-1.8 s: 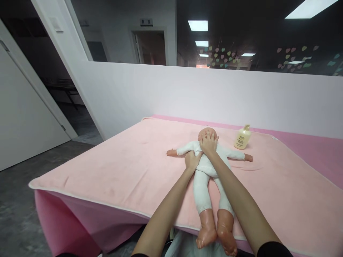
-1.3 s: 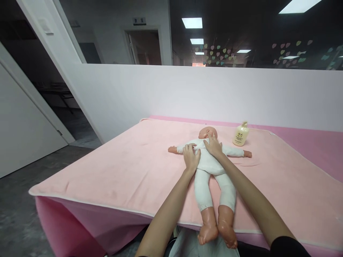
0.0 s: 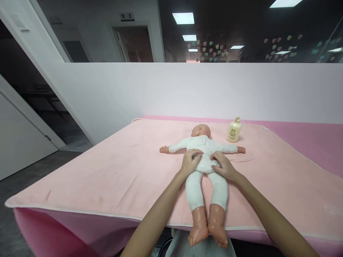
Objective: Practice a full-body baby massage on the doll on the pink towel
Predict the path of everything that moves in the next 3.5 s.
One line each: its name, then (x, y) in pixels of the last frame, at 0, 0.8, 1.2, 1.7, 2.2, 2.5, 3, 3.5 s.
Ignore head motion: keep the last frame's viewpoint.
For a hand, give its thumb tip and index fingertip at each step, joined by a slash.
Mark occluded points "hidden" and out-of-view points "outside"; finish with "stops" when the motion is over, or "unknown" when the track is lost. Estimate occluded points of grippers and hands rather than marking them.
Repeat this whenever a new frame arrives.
left hand: (200, 155)/(204, 154) (203, 158)/(204, 157) (199, 153)/(198, 147) (199, 151)/(198, 155) (198, 147)/(200, 146) (197, 151)/(200, 147) (189, 151)/(186, 146) (193, 151)/(186, 146)
right hand: (211, 165)/(211, 162) (209, 157)/(208, 156) (208, 155)/(209, 158) (207, 148)/(207, 151) (206, 145)/(206, 142) (207, 144)/(207, 145) (216, 152)/(214, 149) (197, 169)/(197, 155)

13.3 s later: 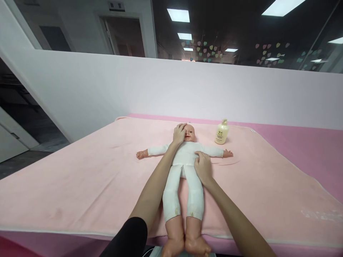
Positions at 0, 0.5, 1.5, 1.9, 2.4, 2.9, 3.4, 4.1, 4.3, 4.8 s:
left hand: (183, 131)/(187, 124) (187, 130)/(189, 126) (180, 132)/(186, 126) (186, 132)/(187, 125) (182, 130)/(186, 126) (191, 143)/(182, 126) (189, 142)/(182, 127) (182, 129)/(184, 127) unknown
right hand: (199, 159)/(194, 154) (193, 129)/(194, 127) (194, 132)/(193, 127) (191, 132)/(193, 127) (192, 132)/(193, 127) (186, 136)/(195, 128) (187, 136)/(194, 129) (197, 133)/(196, 133) (195, 133)/(195, 132) (190, 138)/(195, 132)

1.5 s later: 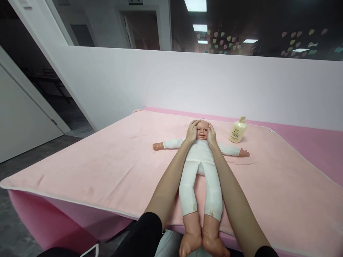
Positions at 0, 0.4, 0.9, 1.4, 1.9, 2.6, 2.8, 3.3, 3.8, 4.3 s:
left hand: (195, 127)/(200, 121) (200, 126)/(202, 120) (197, 124)/(200, 120) (205, 138)/(196, 121) (204, 137)/(196, 122) (197, 123)/(198, 122) unknown
right hand: (209, 128)/(208, 123) (205, 127)/(208, 122) (207, 127)/(208, 123) (201, 131)/(209, 123) (202, 131)/(208, 124) (211, 128)/(210, 128) (209, 129)/(209, 128) (205, 133)/(210, 128) (202, 135)/(208, 126) (205, 132)/(208, 126)

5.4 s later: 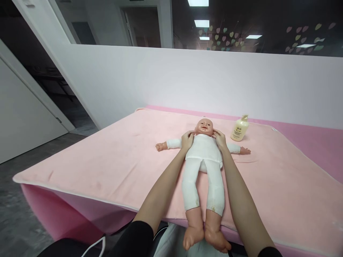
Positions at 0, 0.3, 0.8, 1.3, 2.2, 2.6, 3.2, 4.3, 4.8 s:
left hand: (193, 133)/(196, 131) (189, 139)/(193, 138) (187, 143)/(192, 142) (187, 144)/(192, 143) (187, 144)/(192, 143) (187, 144)/(192, 143) (187, 144)/(192, 144) (188, 136)/(193, 135) (184, 135)/(200, 134)
right hand: (214, 132)/(212, 129) (216, 138)/(213, 135) (223, 152)/(218, 151) (223, 152)/(218, 151) (223, 151)/(218, 151) (235, 142)/(233, 140) (244, 114)/(239, 113) (191, 144)/(183, 139) (185, 151)/(191, 137)

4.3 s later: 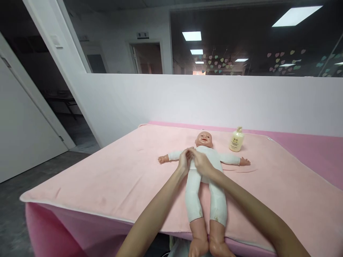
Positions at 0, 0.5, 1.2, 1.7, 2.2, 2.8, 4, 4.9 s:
left hand: (189, 148)/(193, 147) (186, 147)/(200, 145) (188, 146)/(205, 146) (184, 146)/(198, 143) (184, 146)/(199, 143) (185, 145)/(200, 143) (211, 168)/(216, 163) (189, 159)/(194, 152)
right hand: (192, 155)/(185, 151) (187, 162)/(192, 149) stops

